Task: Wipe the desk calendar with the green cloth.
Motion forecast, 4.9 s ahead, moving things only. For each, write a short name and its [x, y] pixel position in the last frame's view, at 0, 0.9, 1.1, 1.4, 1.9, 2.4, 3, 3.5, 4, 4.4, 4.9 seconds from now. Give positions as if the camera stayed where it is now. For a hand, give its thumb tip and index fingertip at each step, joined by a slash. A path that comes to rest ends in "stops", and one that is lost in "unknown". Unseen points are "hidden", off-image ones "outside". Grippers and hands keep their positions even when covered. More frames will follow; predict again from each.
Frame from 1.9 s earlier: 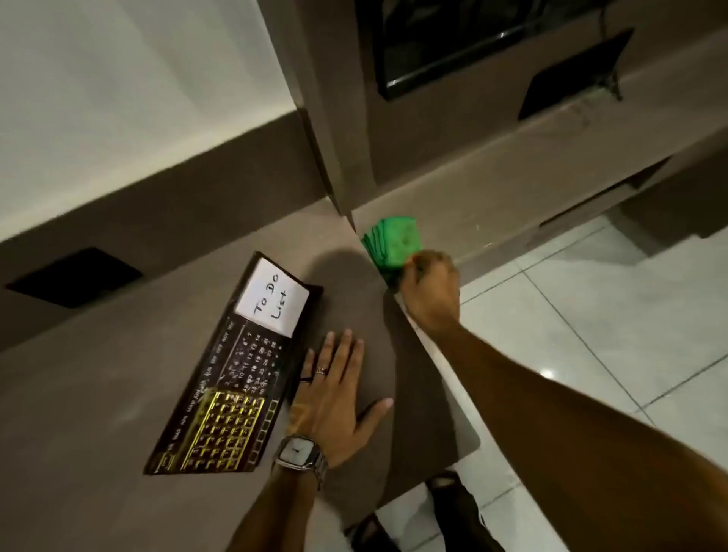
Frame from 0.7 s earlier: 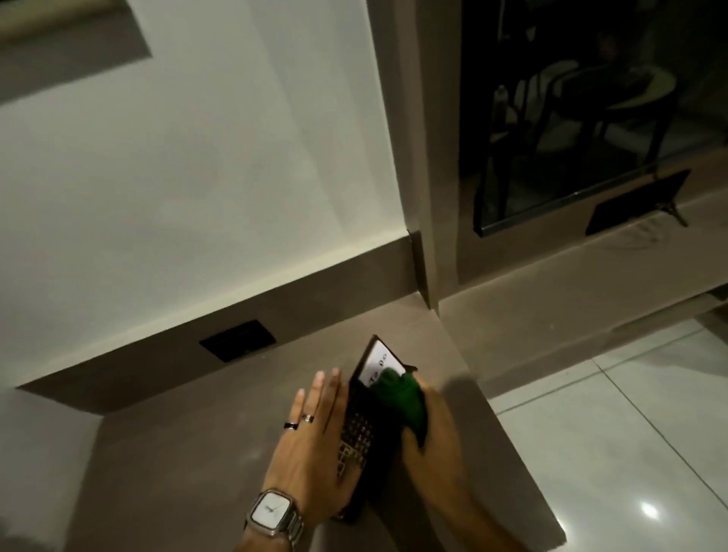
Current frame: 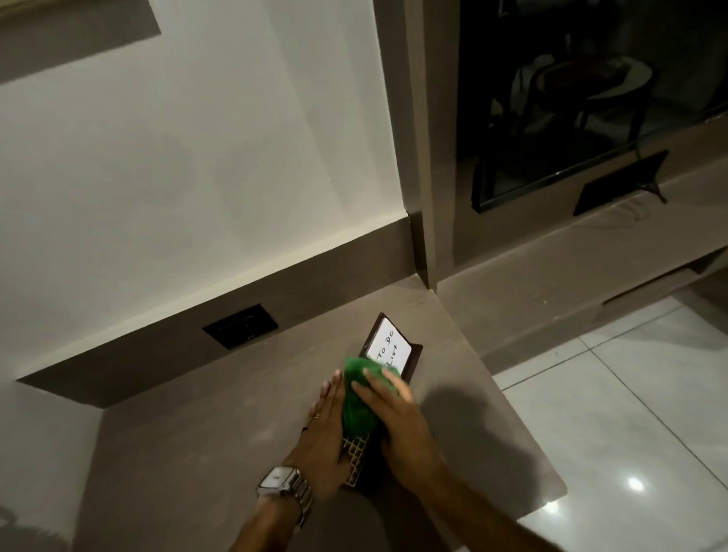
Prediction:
green cloth: [362, 395] [382, 379] [369, 389] [369, 382] [380, 344] [388, 328] [344, 447] [359, 418] [369, 392] [391, 377] [397, 380]
left hand: [347, 450]/[338, 374] [338, 459]/[346, 372] [339, 457]/[343, 372] [340, 455]/[342, 370] [340, 460]/[346, 373] [341, 457]/[345, 370] [338, 476]/[325, 397] [324, 456]/[325, 392] [327, 461]/[319, 391] [328, 463]/[315, 395] [335, 473]/[318, 389]
right hand: [386, 423]/[358, 378] [407, 403]/[381, 357] [397, 410]/[369, 366] [390, 399]/[365, 363] [394, 357]/[373, 327] [405, 349]/[385, 309] [369, 489]/[334, 441] [372, 453]/[345, 411] [375, 432]/[349, 384] [402, 403]/[385, 365] [409, 409]/[393, 374]

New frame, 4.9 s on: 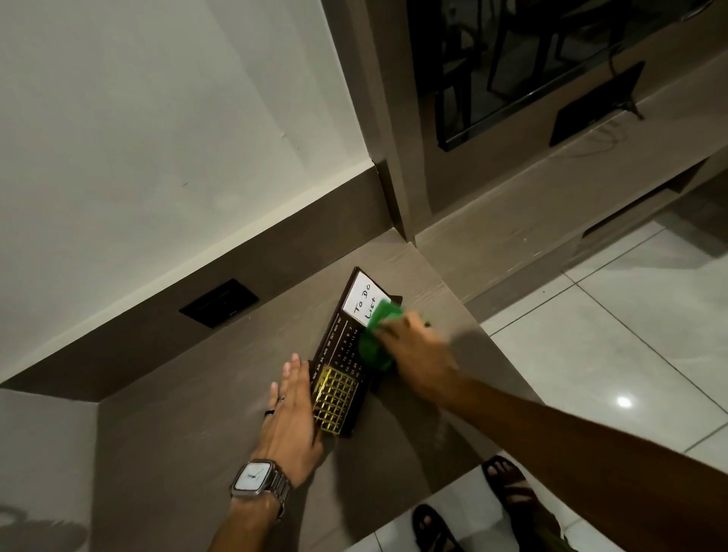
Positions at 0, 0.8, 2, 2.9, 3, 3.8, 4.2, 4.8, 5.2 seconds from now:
green cloth: [380, 335] [352, 421] [376, 326] [360, 391] [356, 400] [354, 395] [383, 329] [393, 314] [394, 308]
left hand: [327, 430]/[299, 353] [324, 431]/[298, 353] [327, 428]/[314, 343] [330, 430]/[309, 344] [332, 426]/[308, 344] [325, 419]/[310, 342] [334, 409]/[316, 343] [336, 422]/[313, 341] [325, 423]/[312, 341]
right hand: [396, 361]/[376, 330] [378, 407]/[347, 389] [389, 352]/[376, 337] [365, 419]/[359, 401] [368, 427]/[362, 410] [371, 418]/[362, 397] [385, 367]/[380, 338] [390, 345]/[382, 322] [401, 338]/[386, 319]

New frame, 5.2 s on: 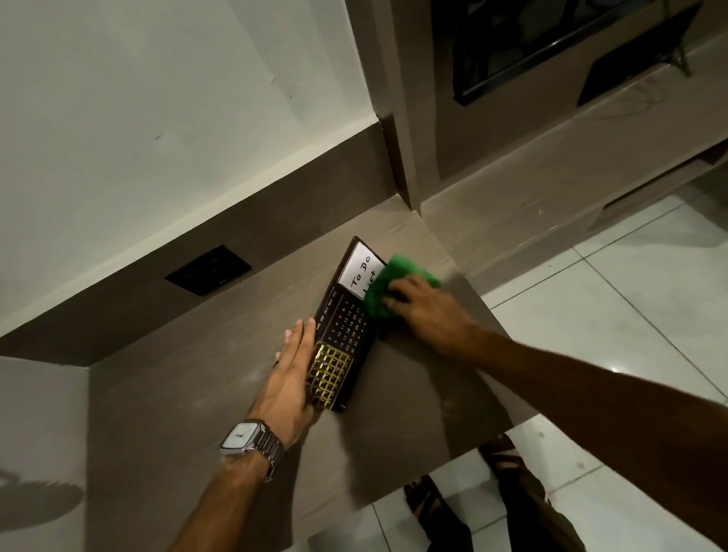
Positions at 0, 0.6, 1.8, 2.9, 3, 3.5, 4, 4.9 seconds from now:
green cloth: [395, 282] [393, 274] [342, 324] [336, 380] [338, 359] [341, 348] [341, 364] [364, 332]
right hand: [402, 314]/[385, 293] [405, 302]/[388, 282] [376, 352]/[336, 336] [361, 414]/[326, 404] [369, 378]/[335, 371] [375, 372]/[340, 363] [360, 394]/[330, 373] [377, 371]/[357, 348]

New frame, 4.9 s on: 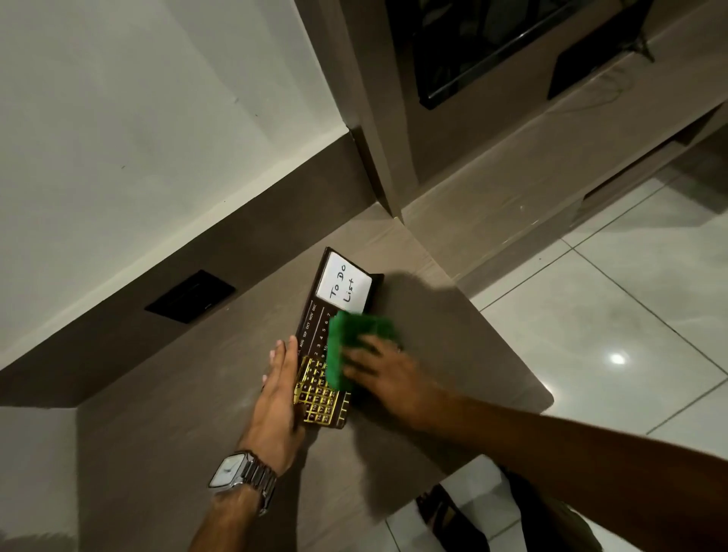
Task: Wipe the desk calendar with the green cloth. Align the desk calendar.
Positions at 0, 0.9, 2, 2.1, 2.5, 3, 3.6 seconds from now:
green cloth: [354, 347] [426, 263] [453, 222] stops
brown desk calendar with to-do note: [333, 339] [333, 339] [333, 339] [333, 339] [327, 347] [274, 368] [257, 374]
left hand: [311, 424]/[287, 336] [360, 340]/[321, 287] [449, 334]/[425, 296] [421, 317]/[398, 278] [297, 364]/[283, 335] [213, 403]/[206, 395] [183, 398]/[176, 390]
right hand: [370, 386]/[347, 364] [449, 269]/[431, 242] [421, 258]/[406, 249] [403, 264]/[385, 250] [334, 275]/[311, 255] [327, 281]/[325, 279] [318, 293]/[317, 287]

